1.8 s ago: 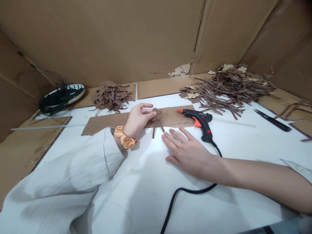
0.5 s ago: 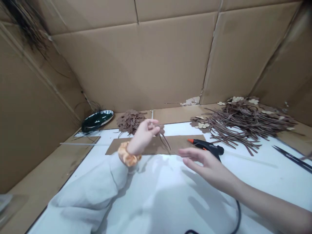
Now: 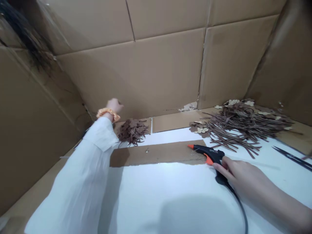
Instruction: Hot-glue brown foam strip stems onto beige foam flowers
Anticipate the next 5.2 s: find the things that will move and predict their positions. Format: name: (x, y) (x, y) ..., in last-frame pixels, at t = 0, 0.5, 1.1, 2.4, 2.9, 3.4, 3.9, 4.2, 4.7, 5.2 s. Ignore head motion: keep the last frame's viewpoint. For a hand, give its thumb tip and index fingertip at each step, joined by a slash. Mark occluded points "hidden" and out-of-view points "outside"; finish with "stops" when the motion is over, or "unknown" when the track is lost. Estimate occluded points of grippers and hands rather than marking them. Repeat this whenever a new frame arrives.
black and orange glue gun: (212, 155) (212, 150) (211, 151) (213, 153) (216, 148) (218, 150) (199, 135) (198, 141) (199, 145) (199, 146)
beige foam flower: hidden hidden (196, 123) (183, 155) (180, 150) (177, 149) (176, 146) stops
right hand: (213, 164)/(225, 175) (211, 160)/(217, 165) (211, 161)/(217, 164) (224, 165)/(223, 162) (225, 161)/(227, 155) (218, 163)/(224, 161) (194, 143)/(194, 143) (192, 148)/(192, 149) (192, 151)/(191, 150) (193, 154)/(190, 150)

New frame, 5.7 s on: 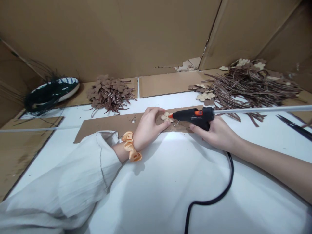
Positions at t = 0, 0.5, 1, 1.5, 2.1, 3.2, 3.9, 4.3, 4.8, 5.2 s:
black and orange glue gun: (199, 117) (199, 116) (199, 117) (200, 117) (200, 117) (201, 118) (201, 116) (202, 116) (200, 111) (197, 110)
right hand: (191, 125)/(183, 118) (190, 126)/(182, 117) (190, 126)/(183, 120) (190, 126)/(185, 120) (189, 126)/(189, 126) (189, 126)/(195, 131) (189, 125)/(188, 122) (191, 125)/(192, 129) (191, 122)/(195, 130) (189, 121)/(203, 129)

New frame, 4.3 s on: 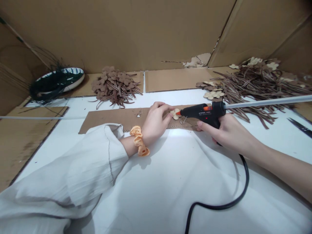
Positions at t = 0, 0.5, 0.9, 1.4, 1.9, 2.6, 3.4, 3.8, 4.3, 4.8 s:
black and orange glue gun: (211, 113) (209, 109) (206, 107) (211, 109) (231, 113) (226, 113) (222, 122) (223, 125) stops
left hand: (171, 113)/(175, 109) (169, 114)/(174, 110) (169, 114)/(173, 110) (168, 113)/(173, 109) (171, 114)/(172, 109) (172, 117)/(170, 112) (170, 115)/(168, 110) stops
right hand: (198, 122)/(199, 127) (198, 119)/(202, 127) (197, 118)/(210, 127) (199, 120)/(214, 129) (214, 116)/(219, 126) (213, 117)/(225, 130) (209, 123)/(224, 136) (252, 95)/(253, 100) (236, 94)/(231, 92) (247, 86)/(246, 89)

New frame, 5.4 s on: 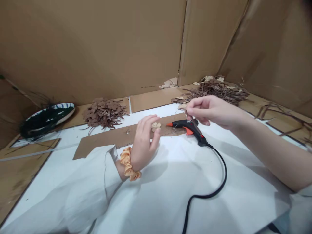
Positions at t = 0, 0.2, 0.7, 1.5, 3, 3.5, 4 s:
brown foam strip: (186, 110) (176, 126) (167, 131) (165, 139) (162, 134) (162, 135) (164, 138)
left hand: (157, 129)/(160, 119) (161, 135)/(163, 122) (163, 133)/(166, 133) (166, 132)/(163, 141) (160, 125)/(160, 135) (159, 126)/(160, 135) (163, 129)/(165, 138)
right hand: (182, 113)/(189, 116) (169, 128)/(177, 131) (164, 134)/(170, 134) (161, 142)/(170, 137) (164, 141)/(165, 146) (165, 145)/(163, 148) (163, 141)/(164, 144)

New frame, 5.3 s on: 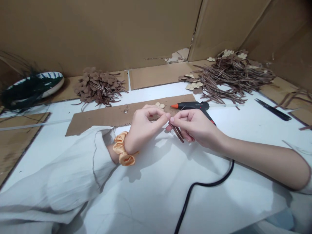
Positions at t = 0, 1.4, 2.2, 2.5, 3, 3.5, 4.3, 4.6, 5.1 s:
left hand: (168, 115)/(168, 122) (165, 113)/(165, 119) (163, 113)/(164, 119) (164, 113)/(164, 119) (168, 117)/(167, 126) (168, 120)/(167, 128) (168, 122)/(168, 123) (168, 123)/(169, 126) (167, 125)/(169, 129)
right hand: (167, 119)/(171, 131) (170, 124)/(172, 137) (169, 126)/(170, 137) (169, 128)/(170, 137) (168, 125)/(173, 129) (168, 127)/(176, 128) (177, 127)/(175, 133) (178, 127)/(174, 133) (175, 130)/(174, 130)

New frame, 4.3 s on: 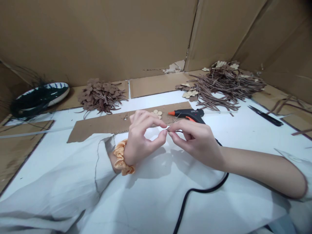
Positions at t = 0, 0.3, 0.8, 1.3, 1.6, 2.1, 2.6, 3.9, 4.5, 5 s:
beige foam flower: (157, 114) (157, 114) (157, 114) (157, 114) (157, 114) (157, 114) (157, 115) (167, 123) (168, 124) (168, 125)
brown foam strip: (169, 129) (169, 130) (171, 133) (170, 133) (171, 133) (175, 136) (167, 137) (172, 127) stops
left hand: (165, 129)/(165, 130) (165, 129)/(165, 132) (164, 131)/(166, 135) (165, 132)/(164, 137) (166, 132)/(165, 137) (161, 120)/(161, 126) (152, 114)/(158, 109) (166, 126)/(163, 132) (167, 128)/(165, 133) (166, 130)/(167, 133)
right hand: (174, 133)/(172, 139) (174, 133)/(170, 139) (171, 136)/(170, 136) (171, 136)/(174, 139) (172, 134)/(174, 138) (171, 130)/(173, 134) (168, 136)/(169, 141) (173, 128)/(173, 131) stops

